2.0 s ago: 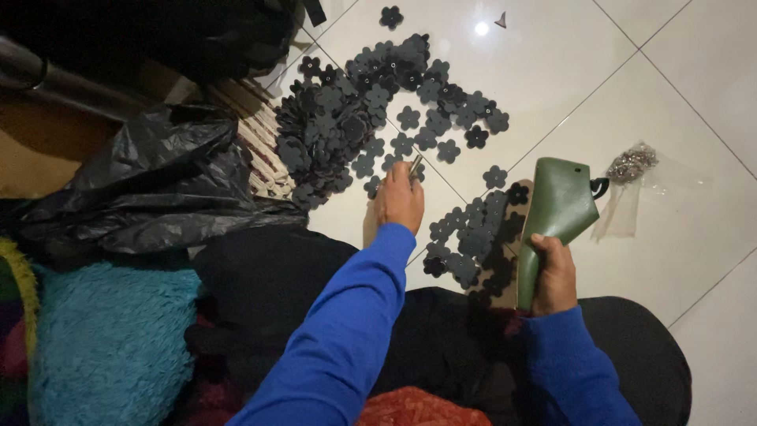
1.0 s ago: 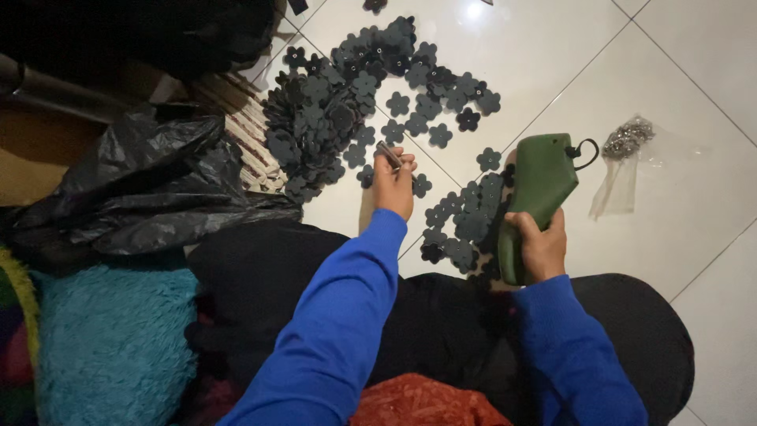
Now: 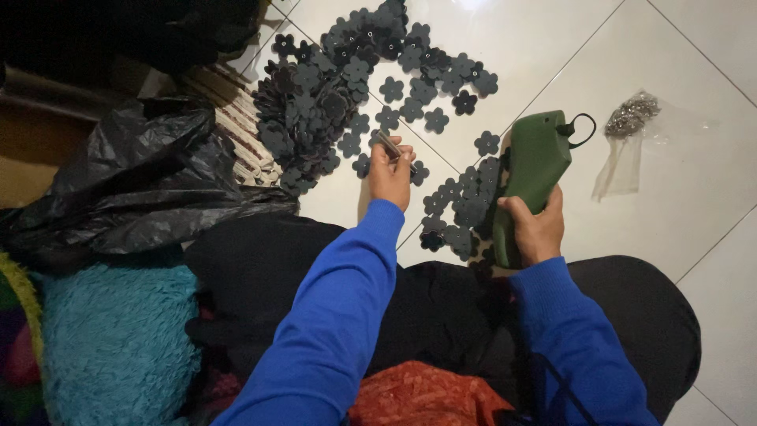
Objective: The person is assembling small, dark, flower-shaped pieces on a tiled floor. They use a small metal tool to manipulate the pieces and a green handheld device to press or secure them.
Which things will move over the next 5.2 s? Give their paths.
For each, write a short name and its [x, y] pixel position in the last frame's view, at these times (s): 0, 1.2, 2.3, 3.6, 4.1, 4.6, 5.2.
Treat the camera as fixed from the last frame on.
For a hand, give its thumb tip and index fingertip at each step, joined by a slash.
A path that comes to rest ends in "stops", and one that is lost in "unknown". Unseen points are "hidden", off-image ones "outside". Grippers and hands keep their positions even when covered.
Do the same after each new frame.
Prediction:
green plastic shoe last with black loop: [533, 173] [533, 173] [499, 181] [583, 167] [557, 169] [548, 166] [545, 162]
small metal punch rod: [388, 146] [408, 162] [432, 164] [399, 142] [414, 153] [417, 158] [400, 144]
left hand: [407, 149]/[400, 133] [419, 167]/[418, 157] [432, 166]/[435, 160] [413, 148]/[408, 143] [430, 171]/[414, 162] [422, 161]/[412, 164] [420, 147]/[414, 139]
right hand: [507, 203]/[537, 179] [505, 200]/[543, 173] [476, 248]/[515, 192] [575, 192]/[557, 190] [533, 195]/[582, 168] [516, 197]/[578, 165] [510, 194]/[572, 167]

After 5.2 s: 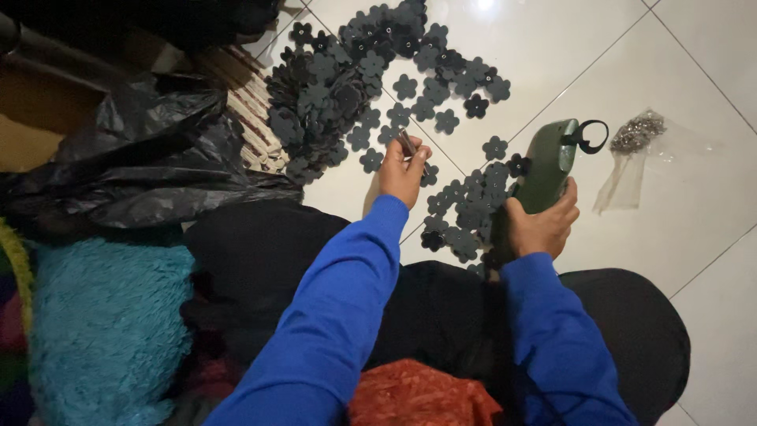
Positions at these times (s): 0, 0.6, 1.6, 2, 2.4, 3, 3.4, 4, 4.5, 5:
green plastic shoe last with black loop: [548, 173] [548, 173] [475, 183] [469, 180] [542, 159] [559, 170] stops
small metal punch rod: [406, 143] [414, 148] [430, 174] [431, 175] [414, 149] [429, 166] [423, 160] [358, 151] [399, 153] [390, 141]
dark flower-shaped piece: [428, 174] [428, 174] [428, 174] [428, 174] [428, 174] [440, 181] [449, 187] hidden hidden hidden
dark flower-shaped piece: [371, 160] [371, 160] [371, 160] [371, 160] [371, 160] [371, 160] [371, 160] [381, 162] [416, 162] [422, 160]
left hand: [425, 148]/[421, 139] [431, 155]/[426, 150] [440, 173]/[442, 165] [441, 170]/[446, 157] [423, 155]/[422, 151] [438, 180]/[425, 173] [445, 164]/[433, 169] [372, 162]/[365, 153] [407, 163]/[403, 154] [406, 142]/[400, 128]
right hand: [511, 202]/[573, 180] [511, 202]/[575, 179] [457, 235]/[504, 181] [453, 233]/[502, 171] [507, 197]/[554, 167] [524, 197]/[590, 179] [523, 194]/[587, 178] stops

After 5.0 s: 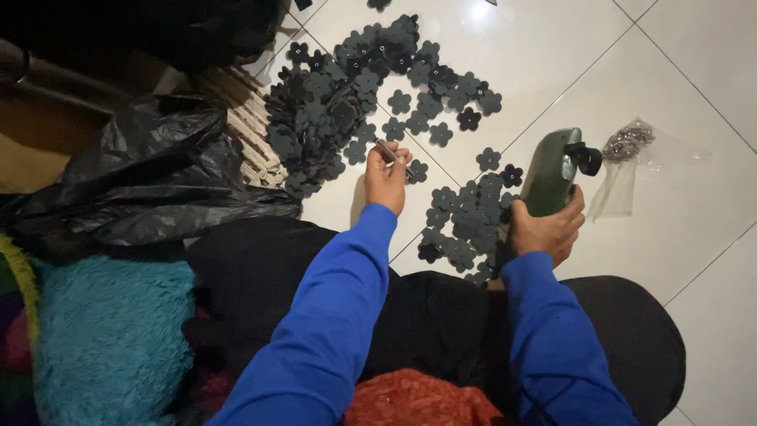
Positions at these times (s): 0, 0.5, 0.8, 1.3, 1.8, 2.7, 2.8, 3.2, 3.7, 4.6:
green plastic shoe last with black loop: [550, 178] [549, 179] [549, 178] [548, 177] [544, 175] [496, 176] [464, 180] [482, 178] [549, 161] [556, 175]
small metal punch rod: [387, 153] [391, 155] [390, 155] [395, 153] [419, 167] [428, 169] [426, 170] [429, 170] [403, 159] [450, 186]
left hand: [403, 154]/[396, 139] [404, 154]/[397, 140] [402, 154]/[397, 142] [410, 154]/[406, 146] [425, 169]/[424, 162] [433, 169]/[433, 159] [434, 167]/[432, 159] [434, 170]/[434, 161] [416, 154]/[417, 148] [455, 198]/[445, 195]
right hand: [518, 205]/[578, 187] [516, 208]/[578, 189] [515, 209]/[576, 190] [515, 207]/[577, 189] [510, 204]/[570, 186] [451, 242]/[473, 211] [445, 239]/[494, 176] [457, 237]/[497, 184] [515, 200]/[551, 181] [524, 203]/[583, 183]

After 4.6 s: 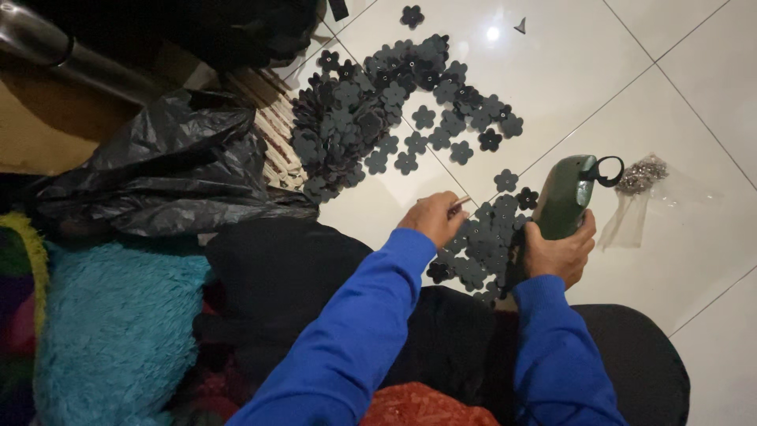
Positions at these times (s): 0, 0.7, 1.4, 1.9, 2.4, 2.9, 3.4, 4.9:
green plastic shoe last with black loop: [564, 201] [560, 200] [557, 200] [556, 201] [556, 201] [556, 201] [553, 187] [535, 181]
small metal punch rod: [460, 202] [419, 173] [400, 160] [400, 160] [403, 157] [428, 174] [435, 172] [417, 166]
dark flower-shaped piece: [406, 162] [427, 176] [432, 181] stops
left hand: [464, 214]/[454, 211] [422, 183]/[420, 164] [413, 160]/[394, 139] [413, 160]/[394, 141] [418, 163]/[404, 145] [437, 177]/[432, 166] [441, 178]/[439, 166] [428, 166]/[426, 153]
right hand: [531, 225]/[590, 211] [527, 225]/[588, 211] [524, 226]/[585, 212] [522, 227]/[584, 213] [522, 227]/[582, 214] [522, 227]/[583, 215] [490, 244]/[520, 215] [503, 221]/[538, 200]

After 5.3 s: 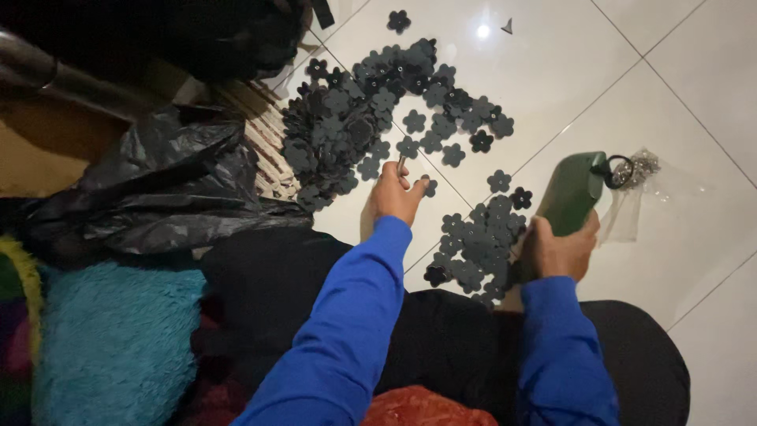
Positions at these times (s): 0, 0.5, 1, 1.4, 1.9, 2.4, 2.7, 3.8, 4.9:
green plastic shoe last with black loop: [570, 198] [562, 197] [560, 197] [563, 196] [564, 192] [563, 194] [564, 193] [563, 194] [463, 211]
small metal punch rod: [401, 164] [439, 186] [454, 184] [438, 197] [396, 177] [399, 172] [401, 173] [403, 167] [426, 188]
dark flower-shaped piece: [427, 187] [453, 204] hidden hidden hidden hidden hidden hidden hidden
dark flower-shaped piece: [453, 154] [453, 154] [448, 151] [433, 178] [425, 190] [425, 190] [425, 190] [425, 190] hidden
left hand: [426, 182]/[403, 174] [450, 205]/[435, 197] [446, 191]/[454, 154] [429, 203]/[434, 179] [414, 176]/[401, 156] [412, 167]/[402, 157] [414, 170]/[405, 158] [417, 173]/[413, 162] [437, 182]/[440, 168]
right hand: [538, 220]/[594, 208] [528, 219]/[589, 208] [524, 221]/[587, 210] [529, 219]/[590, 207] [529, 219]/[589, 207] [527, 219]/[589, 207] [529, 218]/[589, 206] [528, 220]/[589, 206] [455, 257]/[491, 204]

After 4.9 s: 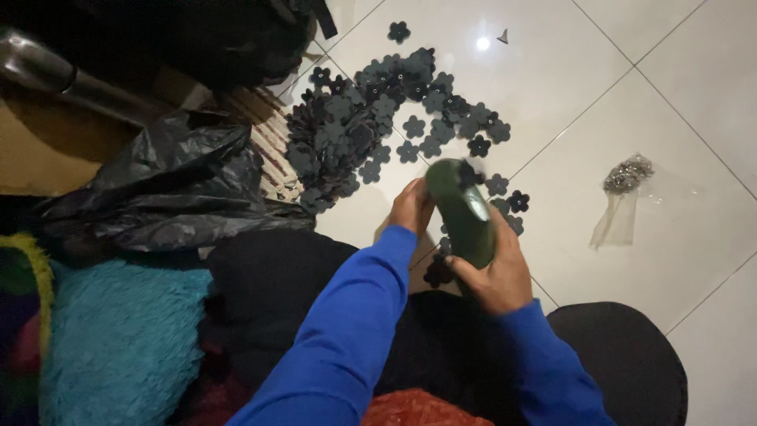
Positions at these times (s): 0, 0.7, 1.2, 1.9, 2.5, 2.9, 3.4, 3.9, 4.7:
green plastic shoe last with black loop: [461, 214] [473, 209] [513, 190] [554, 198] stops
small metal punch rod: [426, 193] [435, 190] [420, 185] [408, 180] [416, 165] [410, 166] [395, 167] [393, 170] [399, 170]
dark flower-shaped piece: [407, 151] [407, 151] [407, 151] [407, 151] [407, 151] [412, 164] [417, 187] stops
left hand: [436, 187]/[440, 173] [442, 190]/[443, 178] [432, 182]/[433, 172] [426, 197]/[410, 190] [420, 170]/[418, 163] [412, 173]/[409, 155] [408, 172]/[402, 157] [400, 167]/[391, 153] [413, 172]/[408, 162]
right hand: [454, 259]/[489, 207] [456, 255]/[493, 205] [488, 231]/[523, 202] [525, 223]/[583, 208] stops

